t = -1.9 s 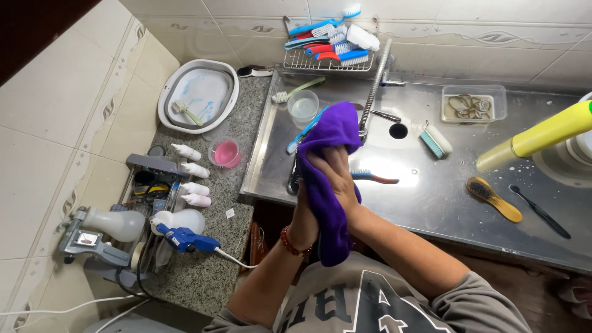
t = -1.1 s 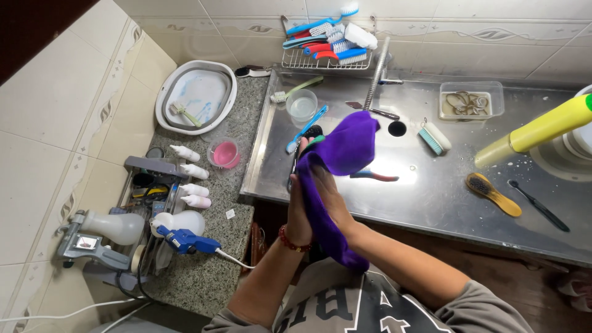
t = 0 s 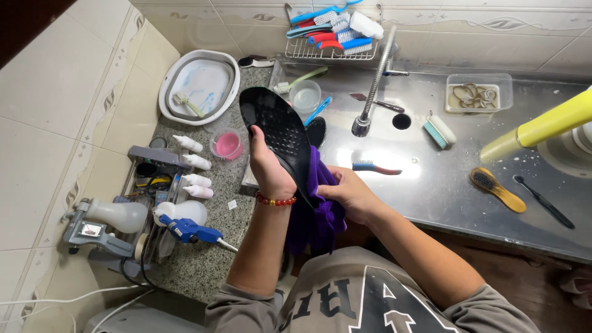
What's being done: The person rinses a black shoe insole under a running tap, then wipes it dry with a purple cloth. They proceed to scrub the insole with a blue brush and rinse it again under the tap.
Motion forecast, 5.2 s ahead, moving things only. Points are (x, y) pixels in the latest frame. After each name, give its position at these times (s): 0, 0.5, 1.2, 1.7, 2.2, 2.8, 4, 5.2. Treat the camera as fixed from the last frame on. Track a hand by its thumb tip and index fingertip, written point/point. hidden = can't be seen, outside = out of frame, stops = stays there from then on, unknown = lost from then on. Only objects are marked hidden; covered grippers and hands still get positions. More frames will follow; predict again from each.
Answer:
black insole with green underside: (279, 141) (286, 166) (285, 142) (280, 141) (266, 142) (255, 133) (284, 138) (273, 154)
purple cloth: (319, 208) (327, 194) (327, 151) (318, 192) (320, 190) (321, 221) (333, 183) (353, 195)
left hand: (252, 125)/(272, 107) (272, 155)/(294, 128) (271, 168)/(316, 151) (264, 155)/(301, 123) (280, 166)/(294, 129) (228, 136)/(243, 101) (290, 167)/(309, 151) (264, 162)/(276, 133)
right hand: (315, 191)/(304, 178) (322, 191)/(317, 190) (312, 198)/(306, 182) (303, 221)/(300, 211) (305, 207)/(304, 172) (335, 228)/(327, 229) (319, 196)/(313, 177) (351, 172)/(346, 169)

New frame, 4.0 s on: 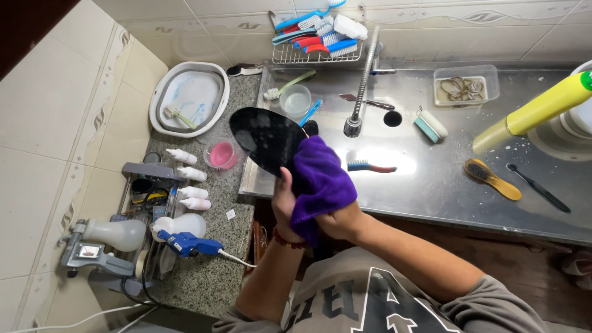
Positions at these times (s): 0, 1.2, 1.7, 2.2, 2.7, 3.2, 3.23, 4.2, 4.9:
black insole with green underside: (270, 143) (260, 160) (335, 172) (290, 171) (312, 180) (301, 177) (298, 156) (309, 189) (306, 187)
purple cloth: (321, 185) (344, 195) (353, 185) (332, 226) (343, 197) (353, 186) (336, 189) (345, 204) (341, 206)
left hand: (278, 172)/(296, 155) (251, 170)/(261, 140) (331, 203)/(337, 196) (285, 180)/(301, 147) (300, 206)/(329, 196) (276, 188)/(300, 159) (276, 188)/(303, 162) (284, 225)/(310, 197) (294, 218)/(303, 186)
right hand: (309, 199)/(301, 180) (339, 172)/(335, 170) (349, 171)/(348, 166) (319, 245)/(307, 222) (333, 205)/(328, 203) (321, 213)/(323, 191) (316, 221)/(316, 205) (343, 211)/(332, 201) (328, 217)/(326, 198)

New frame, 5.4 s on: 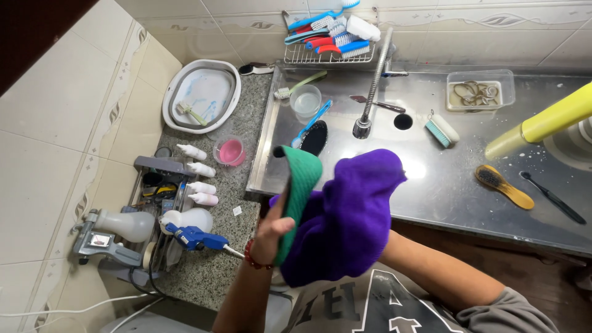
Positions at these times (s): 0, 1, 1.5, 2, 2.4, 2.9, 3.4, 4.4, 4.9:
black insole with green underside: (297, 196) (308, 244) (314, 267) (298, 248) (275, 271) (201, 326) outside outside outside
purple cloth: (344, 220) (337, 185) (324, 192) (297, 203) (272, 220) (232, 227) (236, 227) (254, 236) (232, 263)
left hand: (288, 223)/(299, 176) (340, 227)/(345, 196) (322, 229)/(327, 202) (294, 247)/(291, 219) (272, 266)/(273, 241) (203, 321)/(199, 299) outside (252, 268)/(234, 255) (201, 272)/(209, 275)
right hand: (331, 214)/(326, 190) (326, 188)/(323, 188) (335, 164)/(325, 164) (291, 197)/(281, 173) (264, 213)/(256, 201) (230, 204)/(226, 203) (238, 200)/(234, 200) (285, 199)/(270, 204) (326, 198)/(318, 205)

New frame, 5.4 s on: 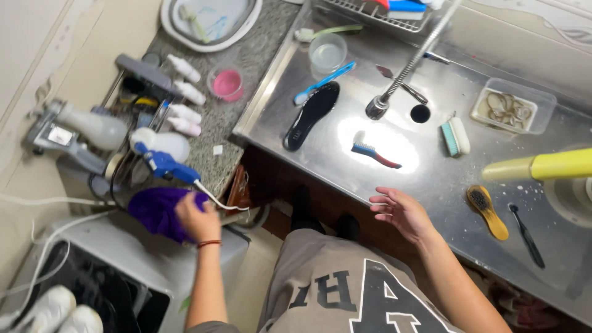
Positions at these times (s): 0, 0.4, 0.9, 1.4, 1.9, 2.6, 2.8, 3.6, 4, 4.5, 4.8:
purple cloth: (165, 213) (236, 174) stops
black insole: (311, 116) (312, 120) (329, 116) (348, 114) (342, 132) (362, 136) (370, 131) (335, 136) stops
blue and red scrub brush: (376, 155) (376, 155) (376, 155) (380, 164) (467, 77) (465, 61) (436, 110) (374, 146) (369, 154) (375, 143) (380, 143)
left hand: (206, 202)/(194, 193) (301, 152)/(295, 126) (320, 140)/(317, 107) (339, 132)/(336, 108) (334, 151)/(327, 128) (351, 152)/(345, 128) (367, 146)/(362, 119) (306, 160)/(305, 139) (377, 120)/(379, 116) (368, 103)/(389, 108) (375, 108)/(393, 113)
right hand: (392, 191)/(377, 188) (406, 193)/(393, 187) (405, 205)/(395, 196) (395, 170)/(392, 165) (465, 77)/(459, 74) (466, 63)/(460, 60) (436, 118)/(429, 114) (377, 144)/(371, 148) (370, 149)/(370, 142) (379, 152)/(385, 132) (383, 152)/(391, 135)

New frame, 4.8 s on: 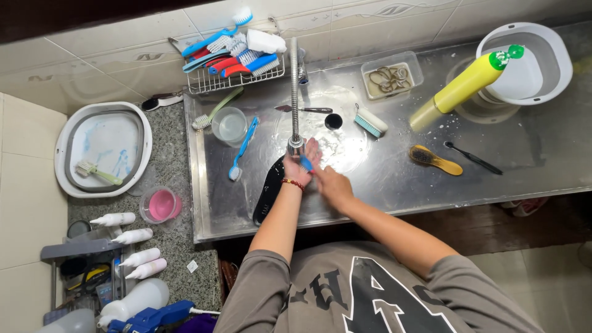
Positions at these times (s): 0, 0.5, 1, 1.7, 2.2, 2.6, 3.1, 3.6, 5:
blue and red scrub brush: (312, 169) (309, 169) (312, 172) (318, 176) (322, 184) (318, 171) (319, 171) (331, 181) (314, 97)
flexible chrome faucet: (295, 97) (295, 97) (295, 97) (299, 101) (308, 101) stops
left hand: (288, 144)/(305, 137) (297, 151)/(300, 147) (310, 158)/(294, 148) (302, 156)/(292, 137) (319, 156)/(309, 140) (316, 158)/(306, 140) (305, 168)/(303, 163) (315, 153)/(314, 161) (258, 195)/(255, 189)
right hand: (317, 177)/(313, 160) (309, 170)/(306, 175) (307, 167)/(302, 172) (316, 174)/(313, 177) (319, 165)/(314, 170) (317, 156)/(315, 170) (312, 155)/(315, 170) (322, 165)/(323, 150) (310, 104)/(307, 80)

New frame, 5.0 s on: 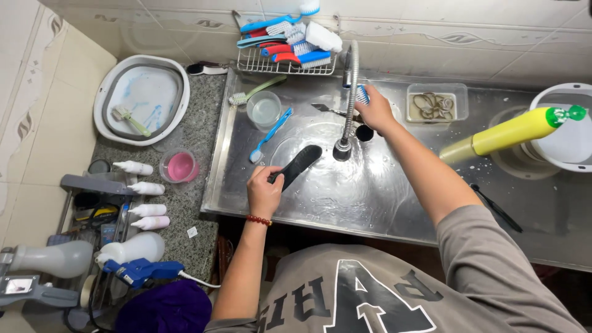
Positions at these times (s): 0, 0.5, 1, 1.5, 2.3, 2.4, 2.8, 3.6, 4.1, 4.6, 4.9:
black insole: (296, 166) (318, 174) (341, 175) (346, 171) (351, 184) (349, 189) (345, 188) (341, 186) stops
blue and red scrub brush: (364, 98) (431, 151) (443, 99) (441, 97) (448, 96) (431, 120) (374, 188) (366, 177) (347, 180) (339, 187) (340, 188)
left hand: (281, 175)/(280, 168) (298, 183)/(298, 178) (318, 200)/(320, 191) (334, 209)/(322, 184) (324, 217)/(321, 194) (317, 216)/(317, 206) (315, 204)/(310, 195) (308, 204)/(311, 201) (306, 206)/(300, 202) (306, 205)/(296, 203) (306, 205)/(296, 204)
right hand: (356, 104)/(362, 79) (421, 154)/(422, 132) (452, 105)/(444, 94) (450, 109)/(444, 97) (448, 113)/(449, 100) (427, 127)/(433, 118) (372, 195)/(377, 188) (364, 182)/(369, 179) (346, 189)/(347, 183) (339, 201)/(336, 196) (342, 194)/(341, 187)

